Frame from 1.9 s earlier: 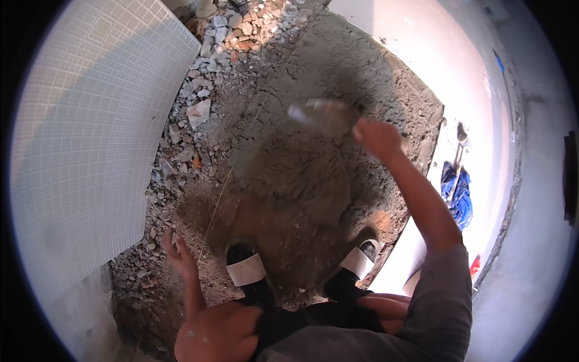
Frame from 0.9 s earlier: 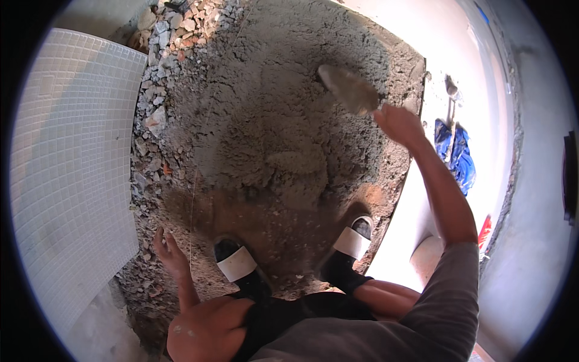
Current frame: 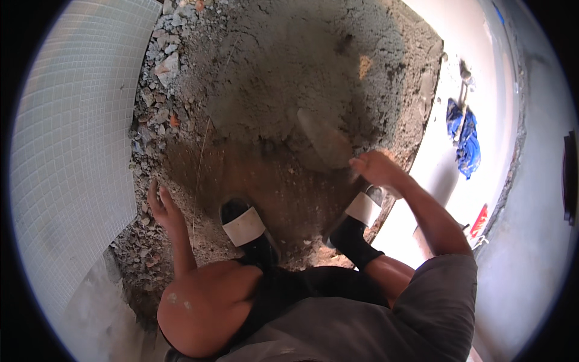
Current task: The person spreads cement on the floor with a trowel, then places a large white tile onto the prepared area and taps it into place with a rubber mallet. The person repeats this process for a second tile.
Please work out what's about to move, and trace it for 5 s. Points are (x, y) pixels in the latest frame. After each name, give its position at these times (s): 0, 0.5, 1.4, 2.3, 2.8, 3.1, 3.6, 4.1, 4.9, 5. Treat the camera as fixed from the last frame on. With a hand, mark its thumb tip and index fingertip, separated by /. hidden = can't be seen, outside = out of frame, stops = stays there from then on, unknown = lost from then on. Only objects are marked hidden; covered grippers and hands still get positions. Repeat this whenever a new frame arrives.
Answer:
metal trowel with wooden handle: (328, 142) (305, 132) (429, 117) (376, 2) (385, 109) (364, 50) (412, 53) (402, 121) (400, 150) (404, 145)
left hand: (162, 187)/(154, 180) (177, 167)/(170, 157) (152, 158)/(144, 149) (186, 294)/(175, 290) (146, 285)/(134, 281) (132, 215)/(118, 199) (153, 230)/(141, 217) (163, 202)/(152, 187) (163, 161)/(155, 146) (164, 159)/(156, 143)
right hand: (355, 161)/(360, 167) (311, 188)/(324, 178) (430, 153)/(434, 149) (392, 26)/(394, 21) (416, 122)/(416, 123) (392, 70)/(393, 71) (428, 87)/(427, 82) (418, 150)/(422, 145) (407, 176)/(409, 181) (406, 173)/(407, 179)

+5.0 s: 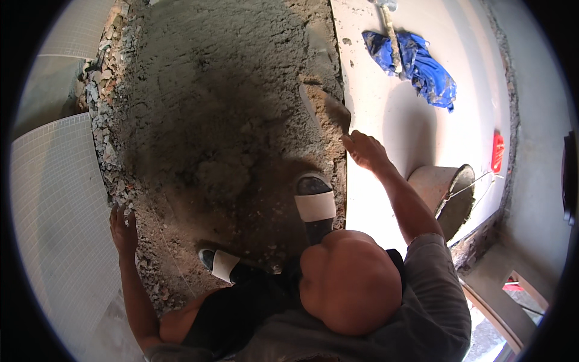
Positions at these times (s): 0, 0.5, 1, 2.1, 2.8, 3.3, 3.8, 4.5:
metal trowel with wooden handle: (329, 110) (332, 47) (326, 147) (322, 12) (326, 6) outside (331, 68) (318, 119)
left hand: (130, 215)/(122, 206) (133, 227)/(125, 219) (132, 218)/(125, 210) (148, 265)/(140, 258) (150, 272)/(144, 268) (151, 261)/(145, 256) (154, 258)/(147, 253) (156, 266)/(150, 263)
right hand: (344, 139)/(355, 144) (345, 65)/(346, 73) (353, 172)/(361, 173) (343, 31)/(350, 40) (344, 17)/(348, 27) (338, 1)/(340, 12) (347, 87)/(353, 94) (340, 118)/(354, 120)

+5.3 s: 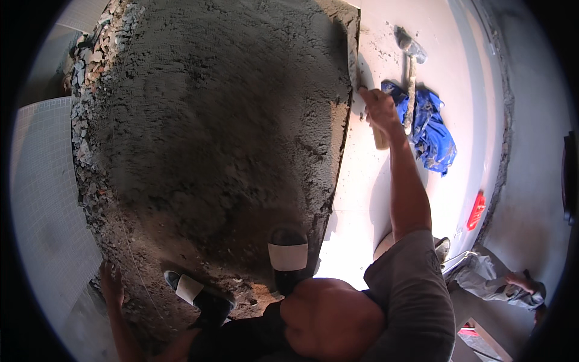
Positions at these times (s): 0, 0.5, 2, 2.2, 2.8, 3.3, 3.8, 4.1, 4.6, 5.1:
metal trowel with wooden handle: (354, 65) (356, 25) (243, 178) (219, 207) (211, 186) (185, 199) (198, 214) (227, 236) (250, 268) (264, 264)
left hand: (116, 271)/(109, 265) (119, 278)/(113, 271) (114, 251)/(107, 243) (106, 248)/(99, 239) (119, 259)/(117, 248) (130, 259)/(127, 251) (125, 253)/(123, 244) (117, 250)/(114, 240) (113, 253)/(110, 243) (110, 251)/(109, 241)
right hand: (357, 95)/(361, 99) (360, 44)/(361, 54) (253, 216)/(268, 215) (249, 229)/(265, 224) (233, 194)/(244, 185) (189, 222)/(195, 233) (207, 234)/(221, 223) (259, 267)/(266, 261) (279, 283)/(285, 274) (292, 291)/(299, 283)

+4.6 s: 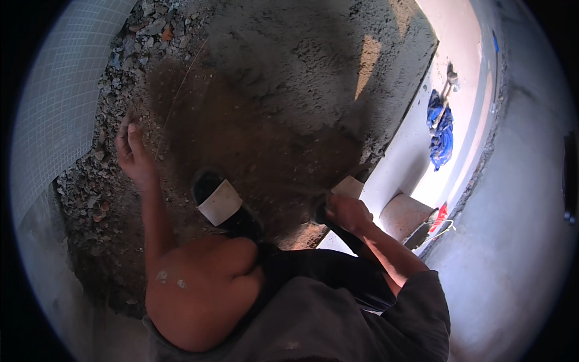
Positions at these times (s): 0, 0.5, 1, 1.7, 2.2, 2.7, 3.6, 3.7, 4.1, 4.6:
metal trowel with wooden handle: (297, 190) (331, 182) (347, 139) (364, 145) (425, 108) (374, 142) (399, 127) (399, 121) (381, 131) (389, 123)
left hand: (131, 127)/(128, 114) (126, 123)/(126, 111) (93, 121)/(90, 101) outside/(62, 41) (379, 209)/(311, 78) (342, 141)/(284, 46) (290, 184)/(223, 44) (289, 186)/(220, 42) (260, 186)/(203, 56) (319, 190)/(247, 88)
right hand: (329, 209)/(335, 201) (354, 212)/(360, 205) (360, 175)/(364, 176) (364, 175)/(353, 184) (401, 127)/(406, 129) (356, 166)/(361, 169) (376, 144)/(379, 146) (378, 142)/(380, 144) (360, 156)/(365, 158) (375, 150)/(377, 152)

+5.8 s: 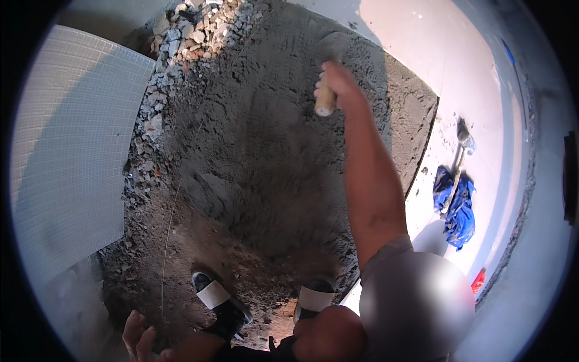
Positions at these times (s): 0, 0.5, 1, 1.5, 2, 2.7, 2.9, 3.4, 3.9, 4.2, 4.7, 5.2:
metal trowel with wooden handle: (333, 50) (329, 69) (285, 36) (290, 74) (320, 13) (434, 97) (456, 122) (442, 118) (375, 257) (353, 108) (276, 47) (214, 230)
left hand: (168, 351)/(149, 326) (143, 207)/(140, 198) (176, 100)/(173, 91) (210, 54)/(205, 41) (214, 55)/(206, 43) (200, 55)/(197, 40) (196, 54)/(195, 40) (199, 54)/(196, 39) (205, 57)/(200, 47) (186, 172)/(178, 166) (186, 202)/(181, 196) (184, 200)/(181, 198)
right hand: (325, 67)/(323, 78) (342, 92)/(347, 100) (294, 47)/(308, 60) (295, 113)/(306, 126) (334, 37)/(346, 36) (445, 124)/(452, 119) (459, 148)/(465, 143) (431, 138)/(436, 148) (346, 279)/(352, 281) (338, 158)/(349, 148) (282, 85)/(291, 76) (237, 263)/(241, 249)

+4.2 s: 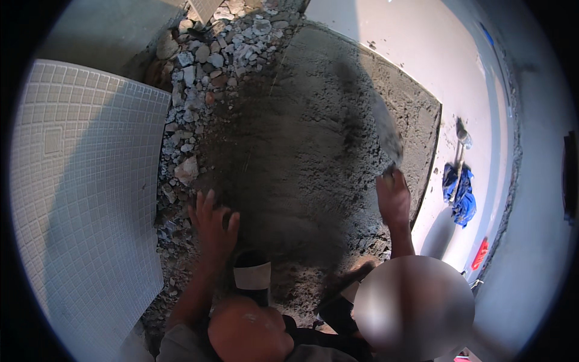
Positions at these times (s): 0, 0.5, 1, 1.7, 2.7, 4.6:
metal trowel with wooden handle: (388, 134) (306, 72) (270, 260) (318, 214) (437, 204) (390, 171)
left hand: (235, 214)/(224, 208) (232, 239)/(226, 235) (230, 238)/(225, 236) (211, 234)/(201, 226) (195, 213)/(190, 204) (198, 214)/(196, 209)
right hand: (381, 180)/(388, 169) (319, 113)/(323, 101) (300, 283)/(300, 270) (316, 252)/(320, 251) (428, 235)/(431, 238) (395, 215)/(402, 211)

